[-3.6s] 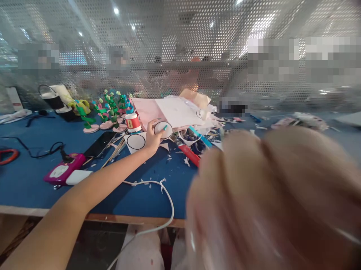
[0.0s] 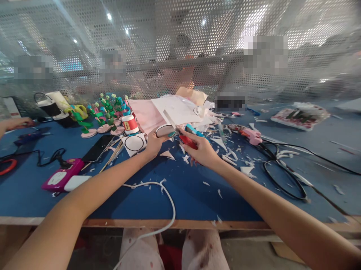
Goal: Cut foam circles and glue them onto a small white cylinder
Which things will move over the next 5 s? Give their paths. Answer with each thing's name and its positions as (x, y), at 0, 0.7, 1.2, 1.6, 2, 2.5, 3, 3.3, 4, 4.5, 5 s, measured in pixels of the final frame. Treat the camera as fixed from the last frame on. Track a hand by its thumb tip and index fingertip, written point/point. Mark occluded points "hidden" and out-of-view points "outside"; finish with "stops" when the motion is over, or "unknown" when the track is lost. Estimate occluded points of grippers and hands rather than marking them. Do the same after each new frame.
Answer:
white foam circle with black outline: (165, 131) (167, 133) (165, 132) (168, 134) (164, 131) (165, 132) (165, 132) (166, 132) (167, 134) (169, 135) (170, 139)
red and black utility knife: (186, 139) (186, 140) (186, 140) (186, 140) (191, 142) (188, 148) (187, 146) (187, 146) (188, 148) (187, 147) (186, 150)
left hand: (172, 135)/(168, 128) (173, 137)/(169, 131) (170, 134)/(166, 130) (171, 138)/(169, 135) (170, 135)/(166, 129) (170, 135)/(167, 128) (170, 135)/(167, 129) (172, 136)/(169, 131) (173, 138)/(171, 133) (174, 139)/(170, 136) (173, 143)/(173, 141)
right hand: (181, 146)/(178, 128) (181, 148)/(178, 130) (182, 149)/(178, 131) (183, 148)/(177, 132) (178, 143)/(183, 130) (181, 137)/(178, 130) (182, 140)/(178, 128) (183, 140)/(178, 129) (182, 139)/(179, 130) (182, 141)/(178, 130) (178, 144)/(175, 131)

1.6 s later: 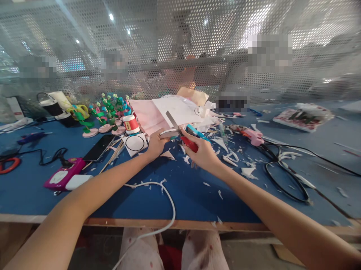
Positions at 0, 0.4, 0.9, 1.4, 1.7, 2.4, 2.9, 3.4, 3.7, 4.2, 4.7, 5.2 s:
red and black utility knife: (187, 140) (191, 142) (189, 148) (188, 146) (188, 147) (189, 148) (188, 148) (186, 150) (190, 147) stops
left hand: (172, 138)/(170, 135) (171, 135)/(167, 129) (171, 135)/(168, 128) (171, 135)/(168, 129) (173, 136)/(170, 131) (174, 138)/(172, 133) (175, 139)/(171, 136) (173, 143)/(174, 141) (174, 141)/(169, 132) (170, 135)/(165, 126) (172, 135)/(167, 130) (174, 137)/(168, 133)
right hand: (184, 148)/(178, 132) (179, 143)/(184, 130) (182, 137)/(179, 130) (183, 141)/(179, 128) (184, 141)/(179, 129) (182, 139)/(179, 130) (182, 142)/(179, 130) (179, 144)/(176, 132) (183, 138)/(183, 127) stops

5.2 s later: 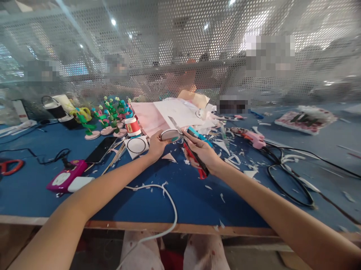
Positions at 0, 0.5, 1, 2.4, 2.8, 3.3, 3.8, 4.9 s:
left hand: (175, 140)/(170, 136) (175, 142)/(169, 136) (169, 133)/(163, 129) (170, 136)/(166, 130) (171, 137)/(168, 132) (173, 140)/(168, 137) (171, 138)/(167, 131) (175, 142)/(171, 134)

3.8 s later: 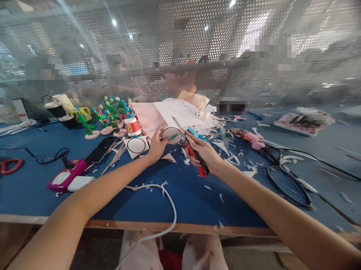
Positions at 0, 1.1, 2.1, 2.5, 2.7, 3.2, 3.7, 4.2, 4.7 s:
left hand: (171, 138)/(168, 131) (175, 142)/(171, 134) (174, 141)/(173, 136) (171, 139)/(168, 136) (172, 141)/(171, 138) (171, 140)/(169, 138) (172, 140)/(170, 139) (172, 142)/(170, 142) (170, 139)/(167, 139)

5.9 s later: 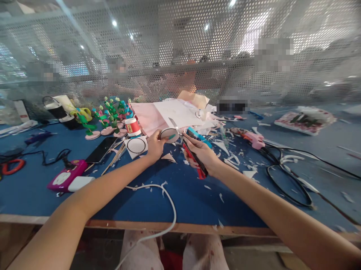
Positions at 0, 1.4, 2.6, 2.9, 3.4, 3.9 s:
left hand: (168, 138)/(165, 137) (171, 140)/(168, 139) (169, 139)/(166, 140) (170, 140)/(169, 141) stops

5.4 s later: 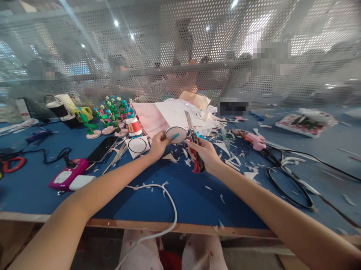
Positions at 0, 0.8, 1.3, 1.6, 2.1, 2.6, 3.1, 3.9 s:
right hand: (184, 141)/(189, 142) (182, 147)/(186, 131) stops

